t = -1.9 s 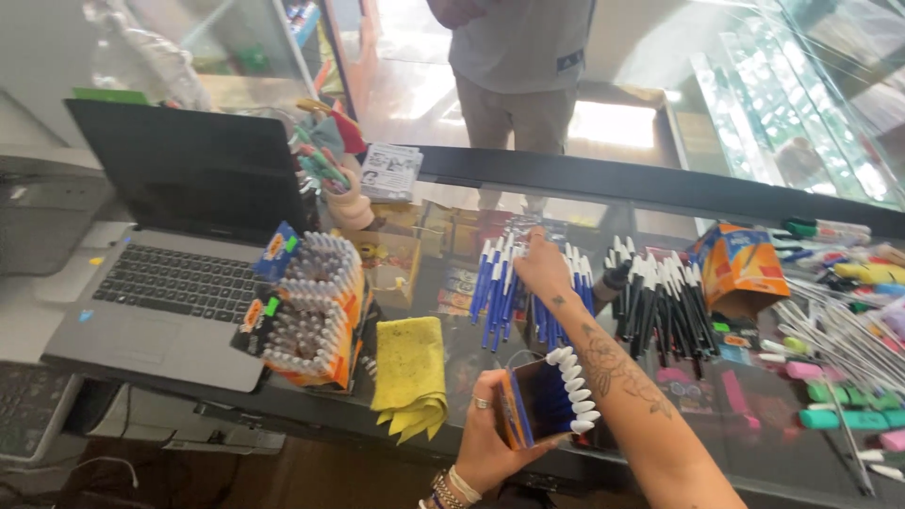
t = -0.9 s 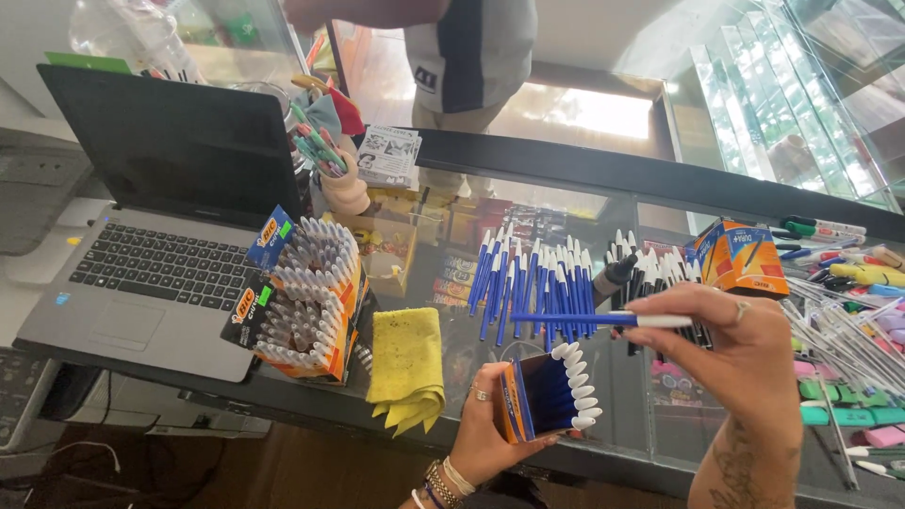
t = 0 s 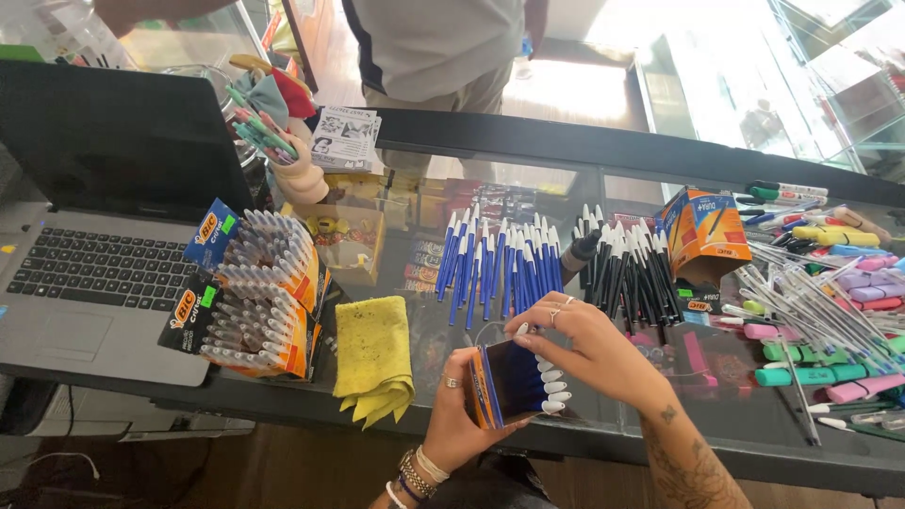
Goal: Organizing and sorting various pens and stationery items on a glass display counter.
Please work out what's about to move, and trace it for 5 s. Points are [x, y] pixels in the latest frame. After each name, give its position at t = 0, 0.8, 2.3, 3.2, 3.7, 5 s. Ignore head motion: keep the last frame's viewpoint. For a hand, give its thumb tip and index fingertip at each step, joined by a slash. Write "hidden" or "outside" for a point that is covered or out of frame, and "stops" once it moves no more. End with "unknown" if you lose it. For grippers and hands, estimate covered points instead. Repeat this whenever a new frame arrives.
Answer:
blue pen with white cap: hidden [537, 262] [557, 417] [547, 411] hidden hidden
right hand: [518, 334]/[505, 337] [520, 263]/[525, 249] [555, 428]/[544, 420] [552, 418]/[559, 399] [540, 433]/[544, 400] [537, 344]/[528, 339]

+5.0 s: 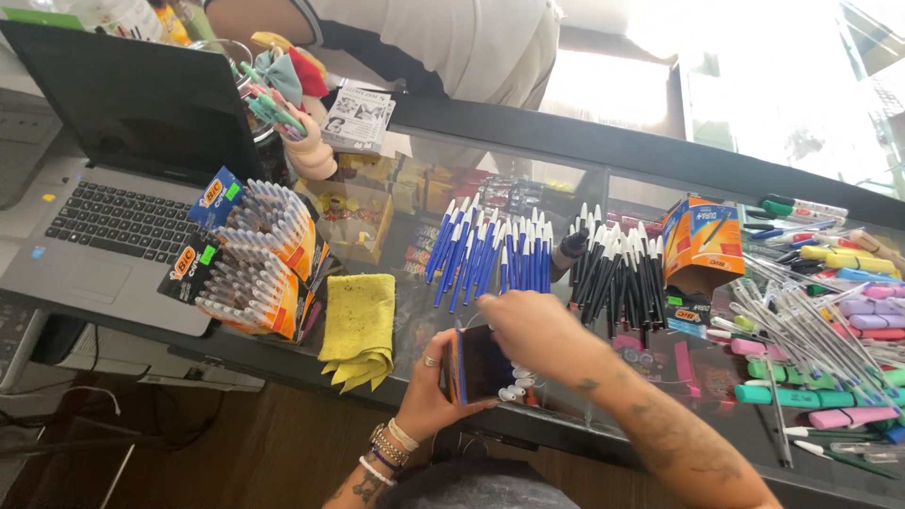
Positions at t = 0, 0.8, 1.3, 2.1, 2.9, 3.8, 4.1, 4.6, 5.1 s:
blue pen with white cap: hidden hidden hidden [538, 273] [553, 271] [488, 310] [496, 325] stops
left hand: [494, 402]/[463, 335] [500, 393]/[484, 333] [491, 387]/[472, 330] [503, 401]/[469, 336] stops
right hand: [504, 328]/[498, 323] [518, 394]/[525, 399] [512, 380]/[522, 390] [519, 272]/[543, 281] [550, 280]/[548, 277] [493, 326]/[484, 313] [489, 334]/[494, 327] stops

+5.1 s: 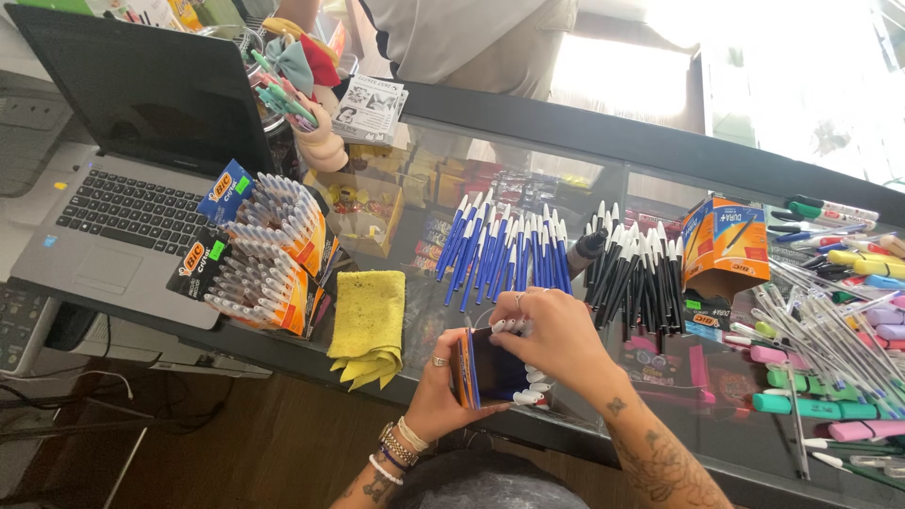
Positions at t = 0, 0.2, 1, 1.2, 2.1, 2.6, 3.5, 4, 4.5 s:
blue pen with white cap: hidden hidden [481, 244] [475, 231] [518, 391] [497, 396] [522, 426] hidden hidden
right hand: [497, 337]/[499, 330] [493, 339]/[498, 331] [479, 216]/[491, 227] [476, 216]/[495, 223] [520, 399]/[505, 387] [507, 400]/[492, 392] [525, 434]/[522, 424] [512, 428]/[517, 429] [561, 286]/[569, 285]

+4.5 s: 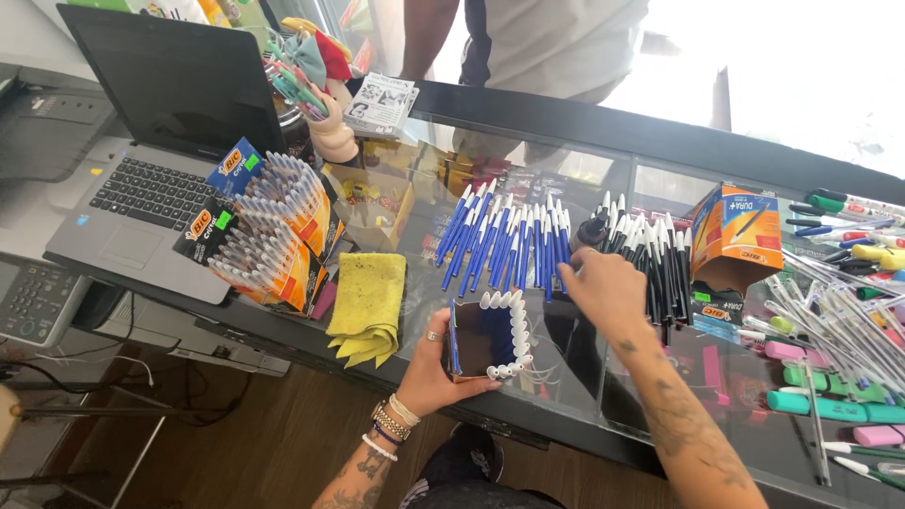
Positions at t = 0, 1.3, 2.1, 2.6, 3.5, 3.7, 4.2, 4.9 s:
blue pen with white cap: [564, 257] [569, 318] [488, 371] [481, 371] [483, 376] hidden hidden hidden
right hand: [561, 271]/[571, 271] [548, 324]/[524, 319] [481, 394]/[487, 375] [485, 402]/[486, 376] [476, 386]/[485, 382] [474, 385]/[487, 387] [547, 258]/[559, 259] [543, 259]/[558, 265]

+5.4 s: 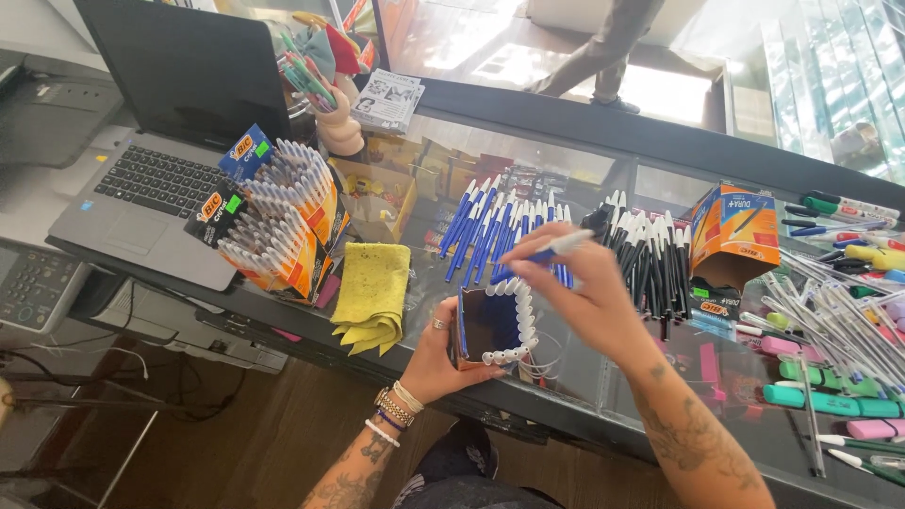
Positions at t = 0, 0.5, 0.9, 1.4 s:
blue pen with white cap: [543, 256] [486, 255] [483, 259] [483, 279]
right hand: [522, 263]/[511, 259] [468, 271]/[466, 256] [466, 268]/[464, 231] [464, 261]/[456, 228]

